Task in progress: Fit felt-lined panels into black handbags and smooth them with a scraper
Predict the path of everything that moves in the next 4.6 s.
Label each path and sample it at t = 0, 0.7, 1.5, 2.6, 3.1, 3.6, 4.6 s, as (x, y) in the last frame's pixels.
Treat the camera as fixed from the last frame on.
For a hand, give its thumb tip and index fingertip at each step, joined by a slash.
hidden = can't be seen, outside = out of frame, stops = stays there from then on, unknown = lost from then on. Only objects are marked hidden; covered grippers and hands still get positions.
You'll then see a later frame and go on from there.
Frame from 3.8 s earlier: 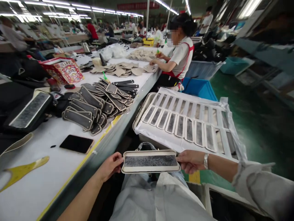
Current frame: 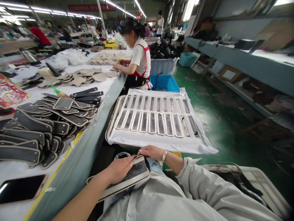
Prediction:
cream-edged grey felt panel: (123, 178) (125, 176) (117, 176) (114, 176) (113, 177) (114, 176) (112, 178)
black handbag: (120, 190) (120, 189) (118, 163) (107, 167) stops
left hand: (134, 162)/(138, 156) (134, 162)/(136, 156) (112, 169)/(119, 161) (91, 176)/(100, 169) (88, 177)/(98, 170) (81, 166)/(98, 171) (84, 176)/(95, 171)
right hand: (138, 151)/(139, 157) (136, 160)/(137, 157) (123, 163)/(119, 162) (108, 167)/(107, 167) (102, 170)/(102, 167) (101, 163)/(106, 168) (96, 171)/(106, 174)

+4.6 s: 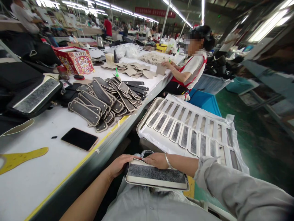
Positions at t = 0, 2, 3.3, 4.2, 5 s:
black handbag: (149, 160) (158, 189) (165, 167) (165, 193) (153, 188)
right hand: (143, 159)/(145, 166) (173, 167)/(167, 163) (189, 191)/(187, 194) (177, 204)/(172, 187) (161, 193)/(158, 179)

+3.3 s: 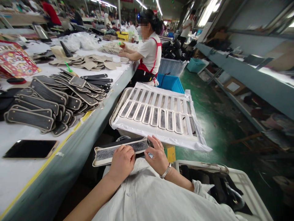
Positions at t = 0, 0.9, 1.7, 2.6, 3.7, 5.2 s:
black handbag: (126, 142) (128, 161) (118, 161) (106, 162) (107, 162) hidden
left hand: (134, 153)/(133, 158) (125, 160)/(125, 160) (112, 159)/(112, 161) (96, 159)/(98, 160) (96, 161)/(92, 146) (19, 210)/(8, 194)
right hand: (147, 152)/(146, 155) (139, 166)/(134, 154) (127, 163)/(123, 153) (111, 162)/(107, 154) (105, 169)/(107, 145) unknown

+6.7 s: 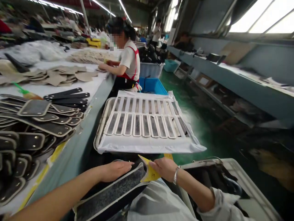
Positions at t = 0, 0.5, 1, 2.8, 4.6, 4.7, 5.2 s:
cream-edged grey felt panel: (112, 193) (117, 189) (112, 191) hidden (112, 203) (113, 201) (117, 202)
black handbag: (120, 207) (125, 198) (121, 200) hidden (106, 192) (107, 192) outside
yellow scraper: (153, 170) (147, 161) (144, 161) (149, 182) (184, 202) (181, 208) (172, 191)
left hand: (131, 166)/(135, 164) (138, 170)/(145, 166) (132, 154)/(139, 172) unknown
right hand: (151, 161)/(158, 170) (139, 153)/(145, 159) (136, 155)/(141, 159) (138, 165)/(144, 168) (171, 176)/(165, 185) (171, 199)/(165, 199) (165, 189)/(167, 185)

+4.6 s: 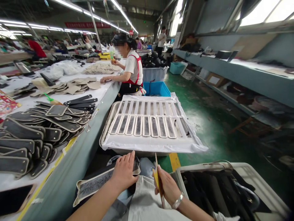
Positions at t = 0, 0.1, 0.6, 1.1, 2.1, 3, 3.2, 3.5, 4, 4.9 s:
cream-edged grey felt panel: (106, 180) (106, 179) (108, 178) (107, 177) (101, 177) (102, 181) (104, 178) (103, 180) (103, 179) (105, 179)
black handbag: (101, 172) (102, 171) (99, 195) (98, 193) (89, 193) (95, 195) (95, 194) (95, 196) (96, 194) (100, 192)
yellow scraper: (157, 178) (153, 181) (147, 170) (145, 169) (139, 168) (148, 148) (145, 147) (127, 152) (132, 136) (134, 138)
left hand: (138, 173)/(135, 151) (137, 172)/(135, 150) (133, 170)/(136, 149) (134, 171)/(137, 149) (134, 178)/(128, 149) (132, 176)/(129, 155) (132, 174)/(130, 154) (131, 184)/(128, 161) (133, 180)/(126, 159) (136, 173)/(128, 155)
right hand: (156, 164)/(153, 173) (153, 181)/(151, 184) (150, 174)/(153, 171) (145, 172)/(150, 169) (137, 170)/(142, 172) (141, 145)/(141, 152) (136, 146)/(138, 154) (122, 149)/(127, 152) (125, 136)/(128, 135) unknown

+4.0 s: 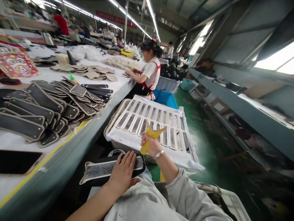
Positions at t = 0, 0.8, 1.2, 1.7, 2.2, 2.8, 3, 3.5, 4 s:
cream-edged grey felt panel: (112, 168) (114, 169) (114, 169) (115, 168) (115, 167) (115, 168) (115, 166) (118, 165) (116, 165)
black handbag: (103, 180) (107, 180) (107, 182) (130, 176) (114, 178) (112, 178) (112, 176) (117, 173) (114, 174)
yellow scraper: (150, 137) (151, 139) (151, 140) (135, 143) (118, 151) (92, 161) (93, 160) (98, 160) (103, 163)
left hand: (139, 178)/(135, 156) (142, 172)/(137, 153) (141, 174)/(137, 154) (126, 175)/(121, 154) (73, 165)/(92, 159) (65, 164)/(91, 156) (71, 162)/(89, 158) (81, 167)/(86, 165) (84, 160)/(93, 156)

